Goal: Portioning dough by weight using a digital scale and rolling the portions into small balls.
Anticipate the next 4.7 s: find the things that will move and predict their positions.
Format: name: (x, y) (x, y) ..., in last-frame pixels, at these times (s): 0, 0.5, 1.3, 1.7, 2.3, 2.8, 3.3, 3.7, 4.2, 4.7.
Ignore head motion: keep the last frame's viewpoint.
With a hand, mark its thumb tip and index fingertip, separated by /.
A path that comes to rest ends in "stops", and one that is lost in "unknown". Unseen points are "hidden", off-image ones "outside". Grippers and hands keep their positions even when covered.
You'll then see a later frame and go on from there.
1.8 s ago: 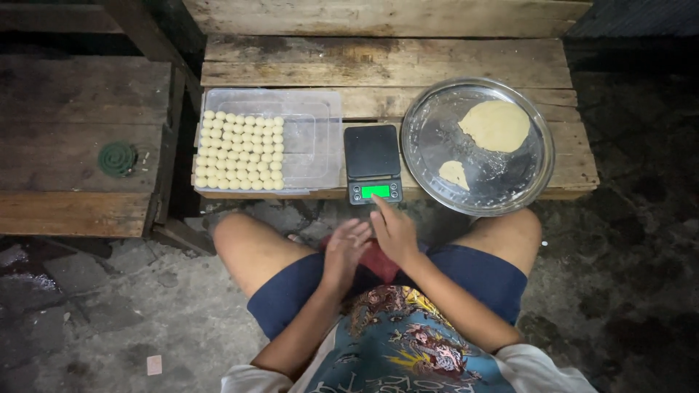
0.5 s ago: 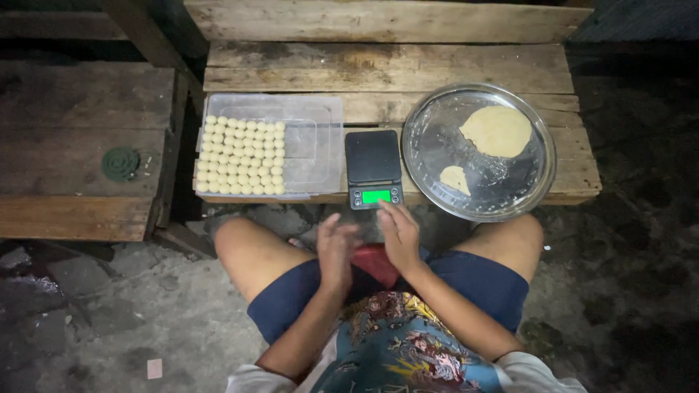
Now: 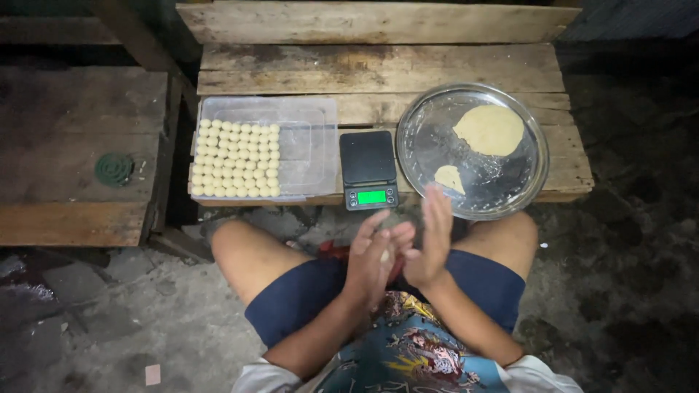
small dough ball: (386, 255) (361, 243) (333, 230) (270, 184) (194, 117) (206, 106) (208, 108) stops
left hand: (389, 230)/(388, 209) (371, 221)/(395, 200) (339, 232)/(337, 219) (279, 182)/(268, 177) (197, 119)/(189, 113) (204, 110)/(199, 107) (217, 115)/(211, 114) (231, 117)/(208, 103) (393, 244)/(396, 235) (402, 264)/(410, 251)
right hand: (400, 256)/(414, 197) (394, 255)/(406, 193) (373, 228)/(370, 215) (377, 234)/(374, 225) (381, 239)/(376, 231) (382, 239)/(378, 230) (383, 240)/(379, 231) (406, 213)/(404, 209) (441, 184)/(455, 177) (449, 176)/(453, 173)

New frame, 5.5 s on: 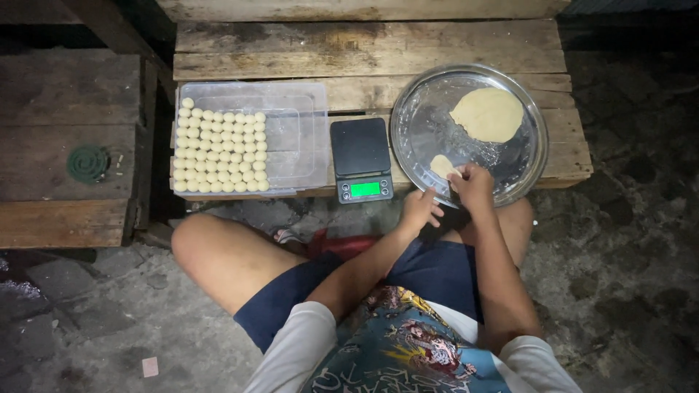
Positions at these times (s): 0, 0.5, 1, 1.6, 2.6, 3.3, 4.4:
small torn dough lump: hidden hidden hidden (477, 172) (415, 214) (363, 146) (359, 142)
left hand: (434, 187)/(438, 201) (427, 185)/(432, 195) (408, 208)/(413, 195) (452, 190)/(454, 165) (406, 209)/(408, 203) (360, 146)/(363, 144) (400, 260)/(391, 259)
right hand: (449, 176)/(455, 172) (448, 173)/(453, 171) (446, 170)/(450, 169) (473, 173)/(471, 171) (422, 212)/(413, 198) (442, 193)/(443, 186) (439, 167)/(447, 166)

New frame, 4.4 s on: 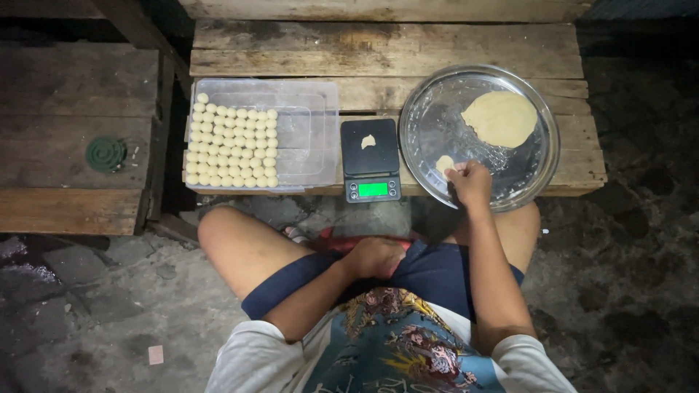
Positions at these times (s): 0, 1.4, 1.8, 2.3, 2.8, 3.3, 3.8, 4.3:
left hand: (405, 261)/(395, 259) (460, 188)/(463, 155) (431, 198)/(437, 195) (370, 161)/(363, 152) (369, 136)/(371, 131) (422, 265)/(427, 258) (451, 204)/(454, 173) (452, 199)/(455, 171)
right hand: (447, 170)/(456, 169) (487, 178)/(482, 173) (468, 197)/(441, 185) (465, 197)/(468, 174) (471, 188)/(477, 174) (449, 179)/(456, 172) (455, 178)/(458, 178) (471, 176)/(467, 175)

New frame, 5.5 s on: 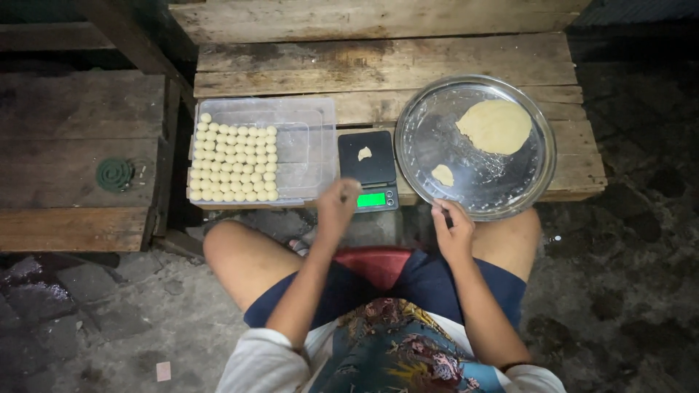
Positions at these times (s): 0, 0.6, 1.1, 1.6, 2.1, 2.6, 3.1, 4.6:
left hand: (362, 188)/(358, 190) (365, 151)/(362, 156) (426, 192)/(429, 185) (446, 202)/(449, 177) (444, 200)/(450, 168) (423, 208)/(423, 200) (364, 154)/(362, 152) (445, 200)/(449, 176)
right hand: (434, 208)/(436, 200) (450, 200)/(452, 194) (445, 189)/(454, 177) (452, 189)/(454, 187) (474, 183)/(465, 179) (435, 212)/(435, 196) (465, 194)/(481, 175) (449, 187)/(455, 185)

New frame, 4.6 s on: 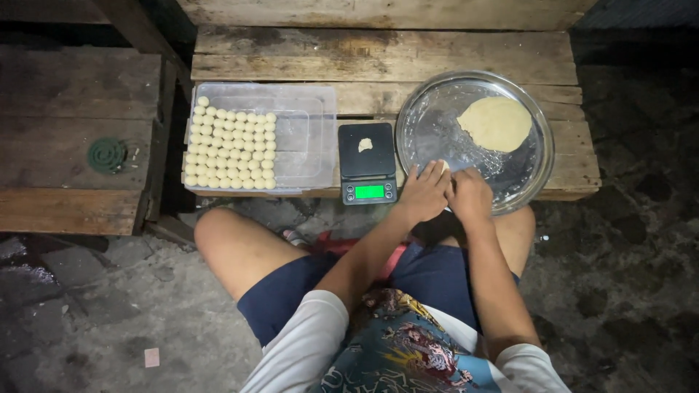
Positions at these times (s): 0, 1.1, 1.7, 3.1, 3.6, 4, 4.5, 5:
left hand: (443, 194)/(448, 171) (434, 199)/(434, 199) (363, 213)/(362, 205) (391, 262)/(398, 258) (390, 259)/(397, 245) (390, 260)/(396, 250) (389, 257)/(395, 247) (368, 214)/(377, 217)
right hand: (448, 182)/(454, 181) (445, 203)/(436, 197) (462, 192)/(472, 175) (447, 170)/(450, 172) (451, 164)/(451, 161) (381, 150)/(381, 136) (371, 142)/(366, 132) (369, 250)/(367, 230)

